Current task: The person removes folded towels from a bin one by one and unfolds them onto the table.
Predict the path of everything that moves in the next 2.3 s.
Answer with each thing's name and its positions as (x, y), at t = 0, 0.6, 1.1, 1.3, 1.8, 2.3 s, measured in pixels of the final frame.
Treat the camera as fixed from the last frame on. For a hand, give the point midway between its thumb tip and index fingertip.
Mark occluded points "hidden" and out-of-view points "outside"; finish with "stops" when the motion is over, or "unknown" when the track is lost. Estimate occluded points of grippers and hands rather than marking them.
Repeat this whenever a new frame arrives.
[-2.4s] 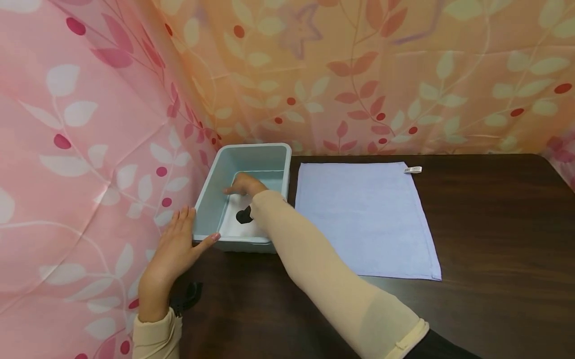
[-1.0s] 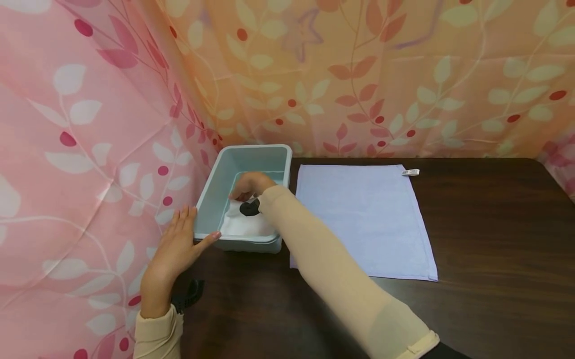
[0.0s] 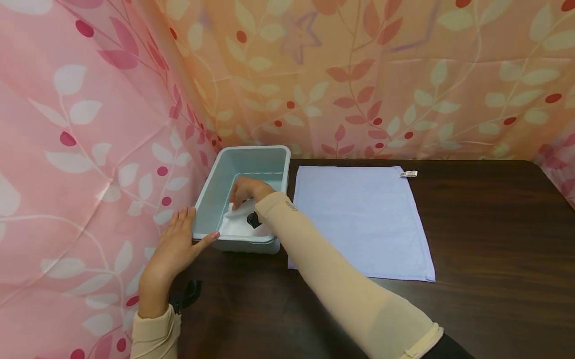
white towel: (243, 220) (243, 216) (245, 215) (245, 216) (243, 212) (238, 191)
right hand: (230, 206) (224, 194) (224, 193) (222, 196) (218, 186) (213, 155)

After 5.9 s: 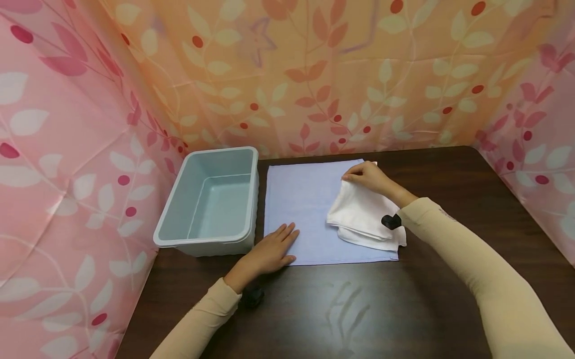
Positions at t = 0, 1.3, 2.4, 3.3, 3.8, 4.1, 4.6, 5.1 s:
right hand: (342, 179) (387, 183) (381, 222) (385, 202) (385, 201) (386, 200) (388, 200) (387, 205)

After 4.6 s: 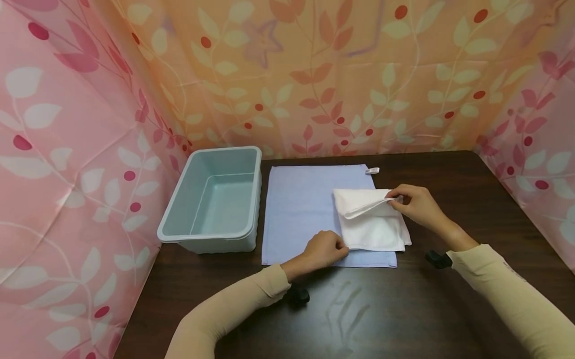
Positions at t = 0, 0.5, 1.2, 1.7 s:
white towel: (370, 219) (370, 220) (370, 211) (367, 206)
left hand: (343, 254) (355, 258) unknown
right hand: (389, 201) (388, 206) (379, 166) (371, 166)

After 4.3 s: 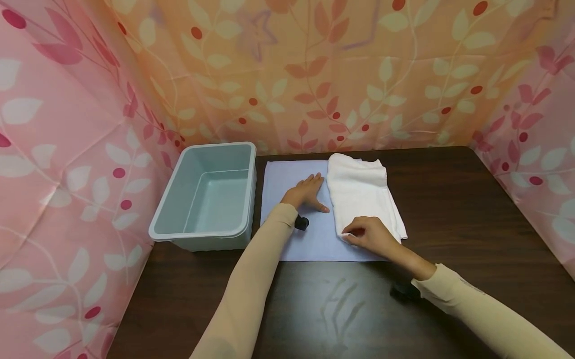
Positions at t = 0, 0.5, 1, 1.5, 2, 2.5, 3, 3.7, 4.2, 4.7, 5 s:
white towel: (363, 197) (364, 199) (366, 207) (366, 221) (367, 228) (370, 230) (370, 230) (380, 227) (397, 223) (402, 222) (401, 225)
right hand: (343, 238) (351, 241) (357, 255) (359, 272) (353, 275) (389, 187) (383, 189) (402, 189) (421, 187) (426, 190) (426, 201)

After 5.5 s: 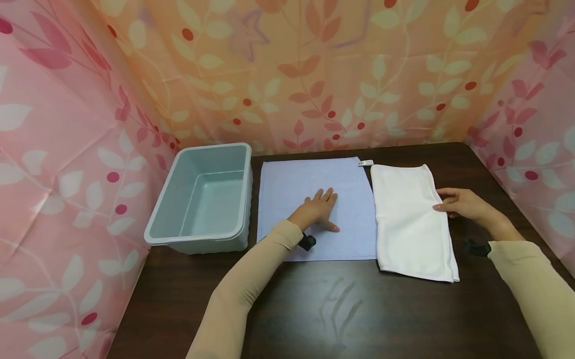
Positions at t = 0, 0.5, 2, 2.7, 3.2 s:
white towel: (412, 221) (430, 219) (432, 219) (432, 219) hidden
right hand: (435, 201) (448, 194) (455, 185) (443, 166) unknown

